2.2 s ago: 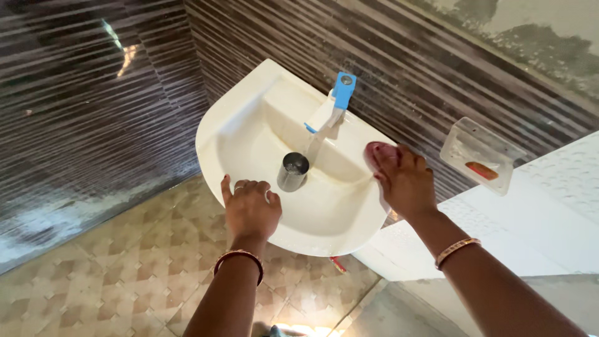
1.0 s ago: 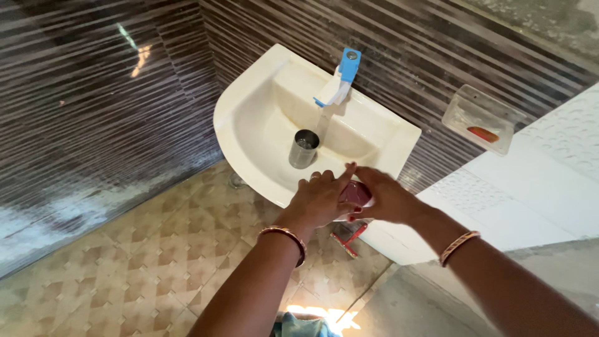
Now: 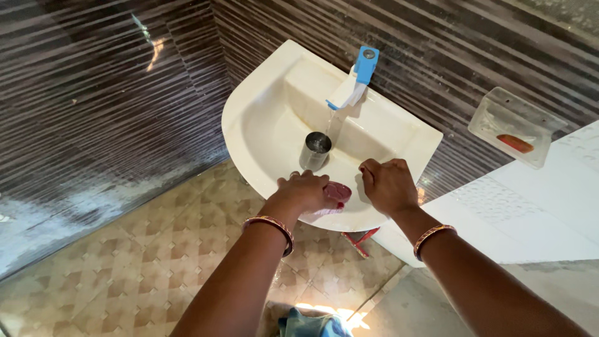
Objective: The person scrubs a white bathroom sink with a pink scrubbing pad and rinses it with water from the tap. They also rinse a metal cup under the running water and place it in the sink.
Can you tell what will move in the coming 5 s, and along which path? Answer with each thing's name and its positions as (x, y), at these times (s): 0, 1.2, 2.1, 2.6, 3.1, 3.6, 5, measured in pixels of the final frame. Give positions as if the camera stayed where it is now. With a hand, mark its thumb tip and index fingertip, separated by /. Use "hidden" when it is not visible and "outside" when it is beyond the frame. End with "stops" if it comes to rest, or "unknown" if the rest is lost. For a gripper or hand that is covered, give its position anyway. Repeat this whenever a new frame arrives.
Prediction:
pink scrubbing brush: (332, 195) (328, 191) (293, 189) (296, 195) (305, 193) (312, 180) (333, 195)
left hand: (341, 211)/(326, 187) (335, 204)/(320, 183) (305, 181)/(291, 184) (309, 183)/(300, 187) (315, 185)/(302, 184) (319, 174)/(303, 181) (347, 215)/(322, 186)
right hand: (364, 171)/(364, 173) (334, 217)/(352, 212) (329, 210)/(329, 204) (329, 204)/(323, 199) (340, 198)/(339, 200) (389, 207)/(388, 209) (379, 184)/(370, 175)

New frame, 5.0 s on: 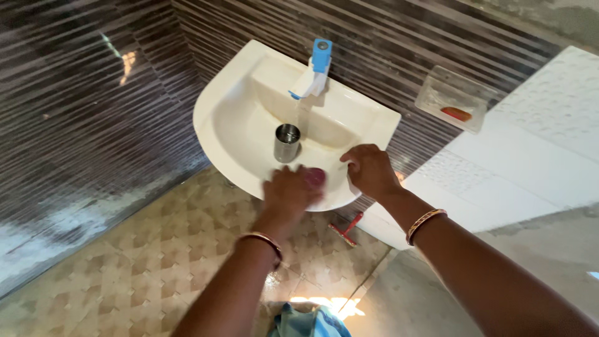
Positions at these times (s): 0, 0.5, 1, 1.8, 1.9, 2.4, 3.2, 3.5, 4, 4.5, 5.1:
pink scrubbing brush: (311, 180) (266, 158) (284, 181) (272, 166) (247, 155) (244, 150) (228, 114) (241, 100) (239, 109) (226, 119) (239, 152)
blue tap handle: (321, 54) (321, 54) (321, 54) (321, 54) (321, 54) (321, 54) (320, 69) (319, 64) (318, 65) (321, 64) (325, 56)
left hand: (324, 196)/(300, 172) (279, 164)/(257, 159) (291, 159)/(280, 184) (286, 176)/(263, 159) (265, 167)/(244, 155) (258, 161)/(241, 143) (240, 124)/(225, 104) (250, 112)/(239, 89) (249, 125)/(239, 103) (239, 128)/(222, 112) (251, 164)/(236, 142)
right hand: (352, 166)/(343, 159) (341, 164)/(340, 171) (340, 164)/(339, 172) (338, 163)/(338, 172) (338, 164)/(338, 173) (338, 148)/(331, 135) (319, 74)/(314, 62) (317, 72)/(309, 53) (318, 75)/(307, 52) (317, 68)/(312, 49) (294, 152)/(301, 152)

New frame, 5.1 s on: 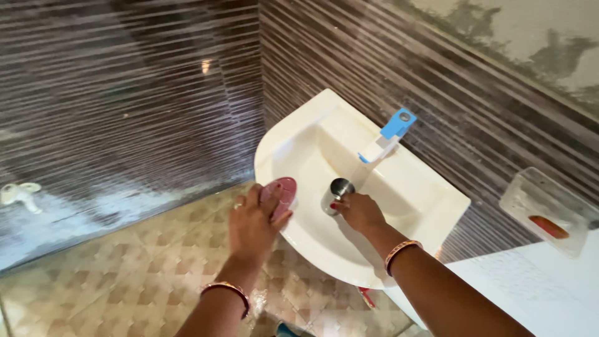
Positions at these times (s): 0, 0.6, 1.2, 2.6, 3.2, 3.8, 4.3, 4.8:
pink scrubbing brush: (279, 198) (281, 177) (284, 154) (303, 228) (312, 234) (414, 208) (427, 209) (433, 191)
steel cup: (338, 195) (308, 195) (301, 165) (340, 197) stops
left hand: (289, 214)/(279, 187) (285, 192)/(283, 164) (282, 174)/(289, 152) (311, 237)/(305, 220) (295, 267)/(298, 214) (314, 264)/(285, 205) (300, 266)/(273, 199) (299, 264)/(277, 196)
right hand: (332, 205)/(339, 205) (315, 216)/(316, 206) (310, 187)/(308, 171) (290, 190)/(294, 202) (297, 236)/(307, 209) (421, 241)/(407, 204) (421, 229)/(426, 198) (426, 214)/(429, 182)

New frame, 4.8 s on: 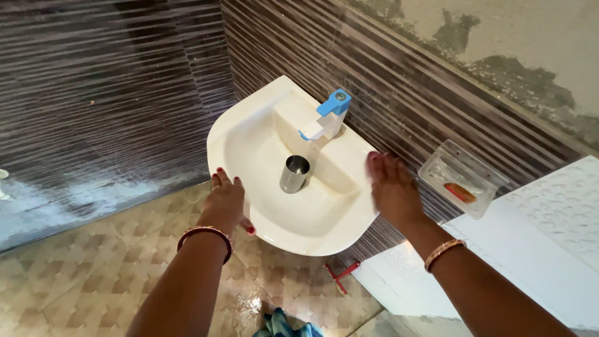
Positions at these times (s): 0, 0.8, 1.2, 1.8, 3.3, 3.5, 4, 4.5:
pink scrubbing brush: (377, 166) (351, 163) (348, 143) (357, 184) (259, 185) (282, 205) stops
left hand: (253, 235)/(235, 174) (251, 232)/(238, 173) (246, 232)/(235, 171) (248, 233)/(237, 173) (274, 195)/(271, 191) (291, 224)/(291, 216) (260, 194)/(257, 178) (289, 225)/(292, 211)
right hand: (372, 188)/(374, 157) (355, 180)/(350, 154) (348, 159)/(348, 133) (366, 205)/(360, 172) (344, 211)/(343, 208) (343, 203)/(341, 198) (344, 198)/(342, 196) (344, 196)/(343, 194)

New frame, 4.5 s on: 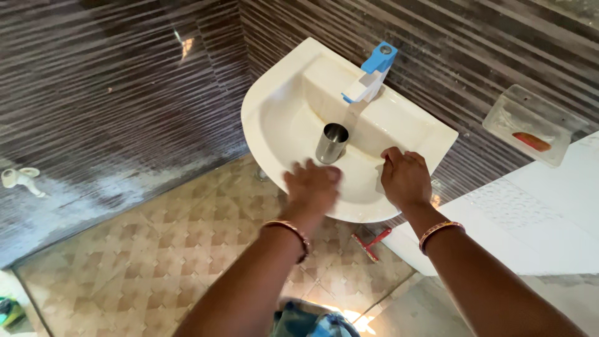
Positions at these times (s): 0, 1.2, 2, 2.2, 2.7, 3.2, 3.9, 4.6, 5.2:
pink scrubbing brush: (327, 177) (298, 156) hidden hidden hidden hidden (357, 189) (332, 184) (397, 151)
left hand: (334, 194)/(334, 180) (296, 167)/(301, 159) (292, 162)/(288, 149) (338, 191)/(335, 184) (290, 153)/(286, 144) (334, 185)/(323, 175) (357, 204)/(365, 194) (338, 214)/(316, 166) (315, 210)/(302, 181)
right hand: (387, 159)/(385, 157) (387, 161)/(385, 158) (387, 164)/(384, 161) (387, 163)/(383, 160) (388, 162)/(385, 161) (388, 163)/(385, 161) (386, 163)/(382, 159) (321, 191)/(332, 159) (403, 184)/(391, 145)

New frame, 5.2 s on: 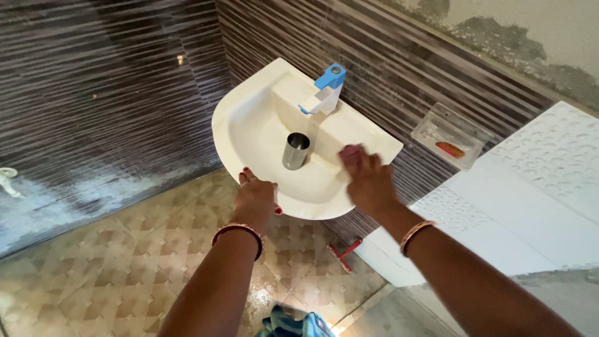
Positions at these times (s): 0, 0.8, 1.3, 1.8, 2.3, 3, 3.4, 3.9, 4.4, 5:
pink scrubbing brush: (352, 158) (366, 158) (352, 177) (376, 150) (363, 158) (360, 170) (330, 192) (341, 192) (284, 196) (368, 180)
left hand: (278, 210)/(268, 184) (277, 212)/(265, 179) (275, 210)/(260, 177) (278, 212)/(260, 177) (277, 212)/(260, 179) (276, 212)/(259, 180) (276, 213)/(262, 183) (270, 200)/(267, 176) (245, 186)/(260, 172) (244, 187)/(267, 169)
right hand: (357, 187)/(347, 153) (372, 185)/(365, 150) (364, 206)/(353, 173) (380, 175)/(368, 144) (375, 177)/(363, 144) (370, 191)/(360, 158) (342, 218)/(332, 181) (355, 216)/(336, 184) (292, 228)/(281, 187) (371, 207)/(367, 171)

